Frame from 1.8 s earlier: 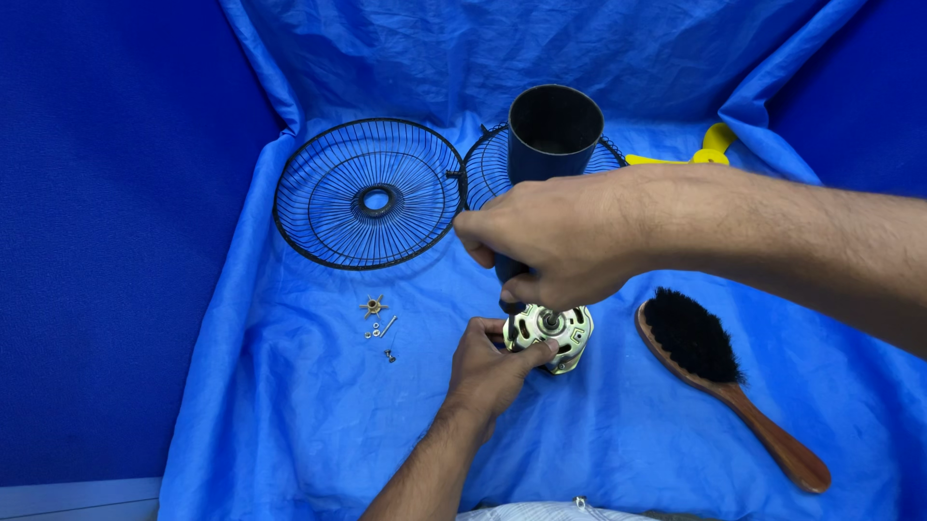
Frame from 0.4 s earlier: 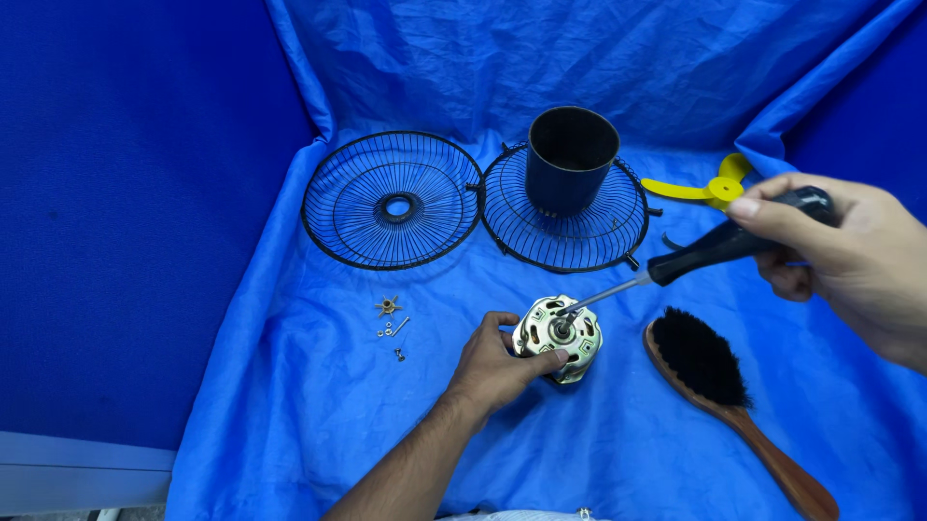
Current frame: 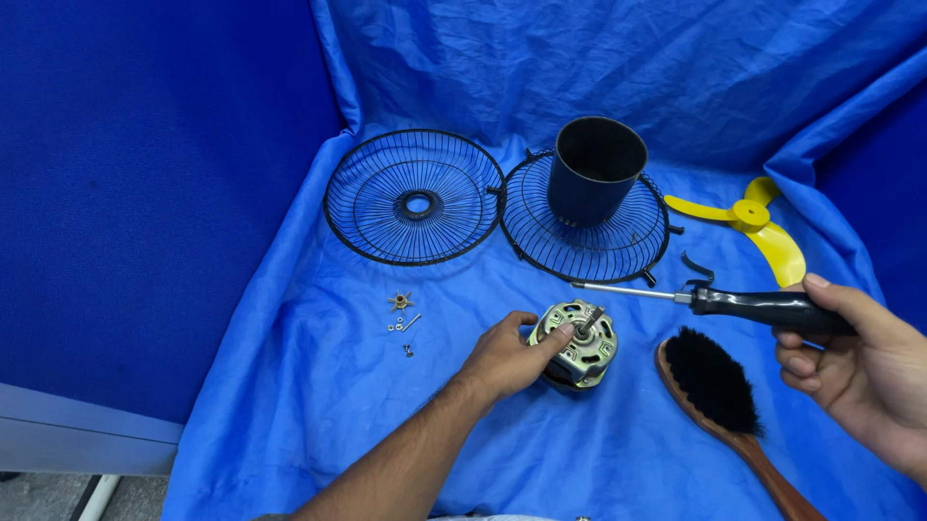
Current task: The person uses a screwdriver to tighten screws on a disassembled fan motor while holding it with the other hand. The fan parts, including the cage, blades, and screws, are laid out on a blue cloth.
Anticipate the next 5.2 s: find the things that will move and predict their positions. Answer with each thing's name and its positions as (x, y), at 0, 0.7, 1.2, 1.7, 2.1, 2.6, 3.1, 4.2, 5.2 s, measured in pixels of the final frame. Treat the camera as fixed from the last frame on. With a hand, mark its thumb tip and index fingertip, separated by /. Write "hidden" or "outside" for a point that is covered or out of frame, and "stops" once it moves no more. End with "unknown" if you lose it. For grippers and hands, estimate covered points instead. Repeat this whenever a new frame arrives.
black-handled screwdriver: (720, 302) (704, 295) (794, 337) (709, 343) (624, 320) (614, 320) stops
metal fan motor: (575, 346) (572, 347) (569, 345) (571, 348) (568, 347) (565, 349) (565, 348) (559, 350) (556, 353)
long silver screw: (411, 321) (411, 321) (411, 321) (411, 321) (411, 321) (416, 320) (421, 319) (523, 317) hidden
left hand: (572, 328)/(531, 321) (574, 332)/(537, 335) (575, 341)/(523, 350) (592, 359)/(524, 360) (592, 378)/(528, 378) (450, 340)/(439, 332) (426, 327)/(418, 317) (525, 318)/(526, 308) (529, 318)/(525, 313)
right hand: (817, 285)/(793, 315) (730, 354)/(682, 333) (713, 358)/(721, 334) (659, 339)/(646, 359) (575, 346)/(581, 329) (574, 343)/(569, 335) (574, 346)/(568, 335) (570, 349)/(564, 341) (567, 350)/(563, 344)

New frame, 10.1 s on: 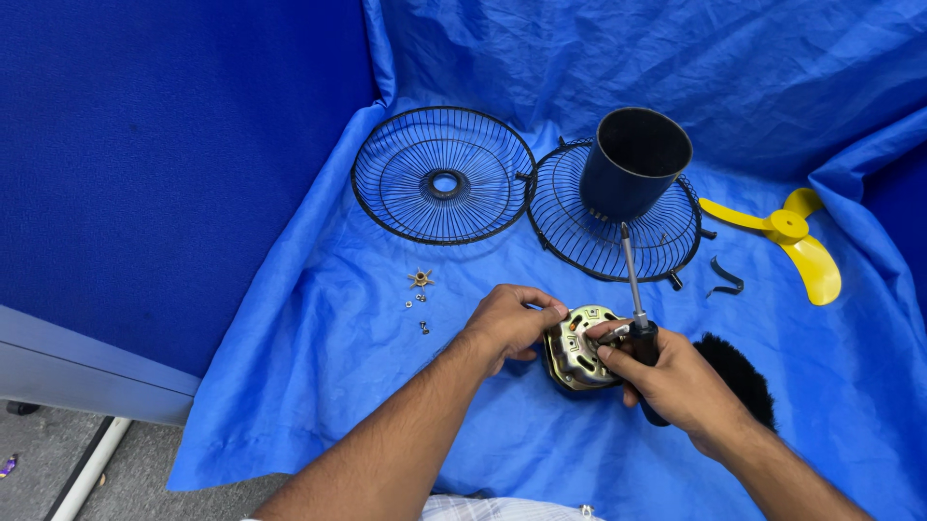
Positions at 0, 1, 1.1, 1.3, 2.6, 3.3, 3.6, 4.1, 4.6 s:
left hand: (562, 311)/(561, 315) (552, 310)/(550, 311) (527, 297)/(527, 296) (470, 285)/(469, 279) (420, 305)/(420, 295) (520, 316)/(515, 309) (535, 323)/(541, 324) (542, 326)/(543, 325) (544, 322)/(547, 323)

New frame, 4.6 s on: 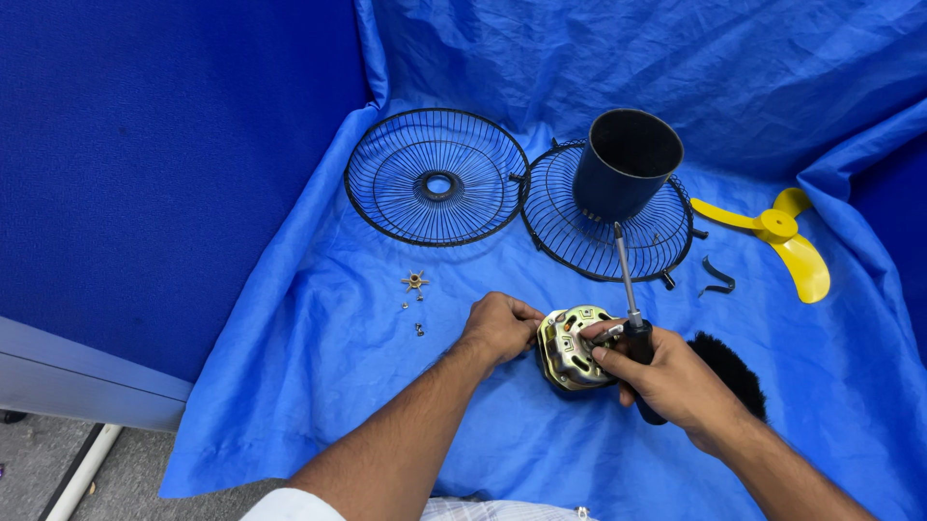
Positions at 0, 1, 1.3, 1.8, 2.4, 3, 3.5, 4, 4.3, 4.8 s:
black-handled screwdriver: (636, 324) (641, 323) (638, 321) (656, 295) hidden hidden hidden (689, 288) (626, 308) (633, 334)
left hand: (540, 323)/(544, 323) (551, 314)/(553, 317) (549, 317)/(553, 320) (549, 314)/(553, 318) (556, 313)/(562, 308) (560, 314)/(566, 316) (549, 318)/(559, 313) (547, 316)/(545, 308) (537, 315)/(542, 308) (520, 297)/(524, 287)
right hand: (592, 352)/(582, 339) (592, 354)/(583, 341) (591, 352)/(587, 338) (665, 335)/(661, 295) (635, 275)/(639, 238) (635, 242)/(649, 204) (654, 239)/(675, 220) (690, 297)/(700, 301) (643, 338)/(658, 330) (646, 314)/(653, 301)

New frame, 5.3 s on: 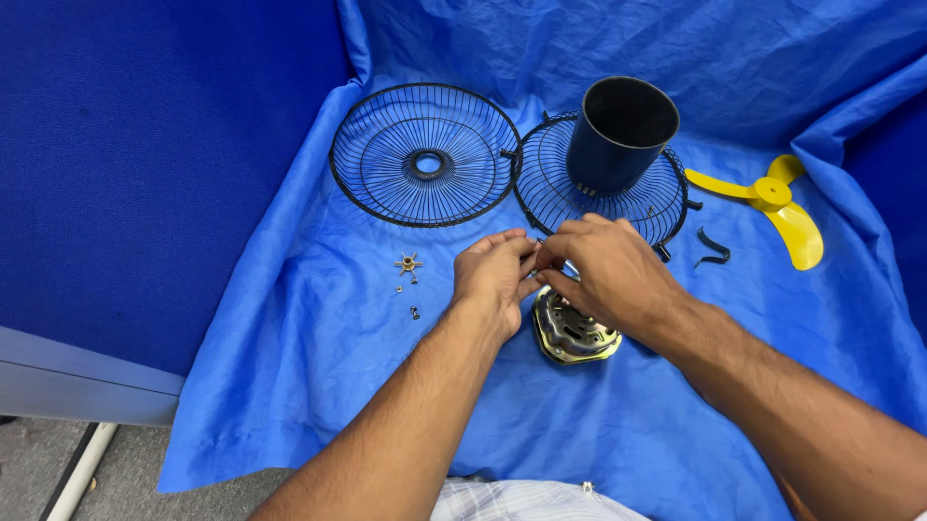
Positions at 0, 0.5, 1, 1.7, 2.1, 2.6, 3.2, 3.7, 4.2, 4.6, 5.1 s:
left hand: (528, 243)/(523, 235) (521, 249)/(515, 238) (529, 296)/(529, 285) (532, 301)/(540, 296) (537, 304)/(542, 300) (539, 303)/(542, 312) (536, 305)/(537, 304) (525, 306)/(541, 291) stops
right hand: (549, 281)/(547, 268) (554, 278)/(543, 267) (554, 283)/(552, 278) (534, 301)/(555, 290) (536, 305)/(551, 296) (540, 307)/(558, 301) (540, 310)/(557, 301) (540, 299)/(551, 292) (542, 304)/(554, 299) (533, 274)/(554, 280) (645, 322)/(654, 304)

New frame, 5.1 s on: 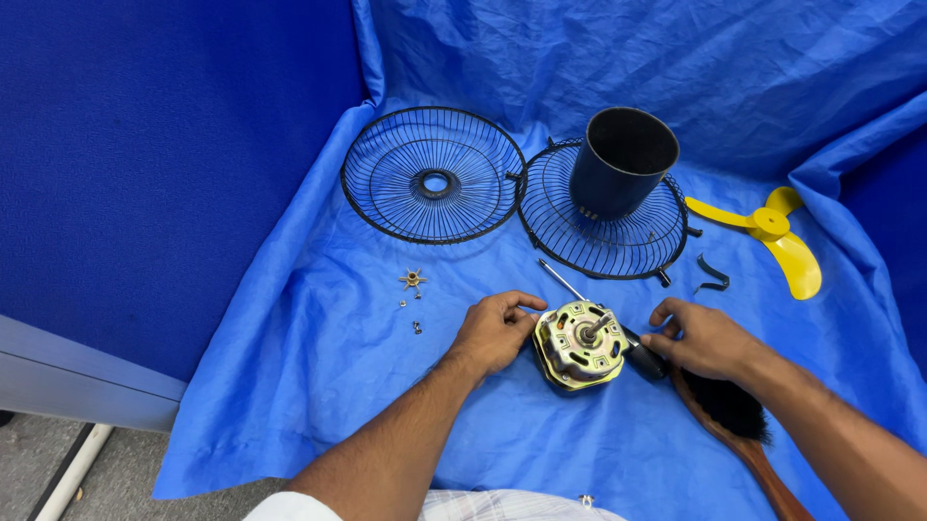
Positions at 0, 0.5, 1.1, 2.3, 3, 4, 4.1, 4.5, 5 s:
black-handled screwdriver: (614, 324) (609, 322) (697, 257) (628, 281) (620, 266) (638, 262) (635, 264) (626, 262) (651, 248)
right hand: (647, 341)/(656, 325) (631, 363)/(635, 332) (745, 246)/(756, 220) (652, 263)/(676, 239) (621, 260)/(640, 213) (612, 304)/(600, 239) (617, 312)/(598, 253) (589, 293)/(586, 242) (625, 284)/(617, 239)

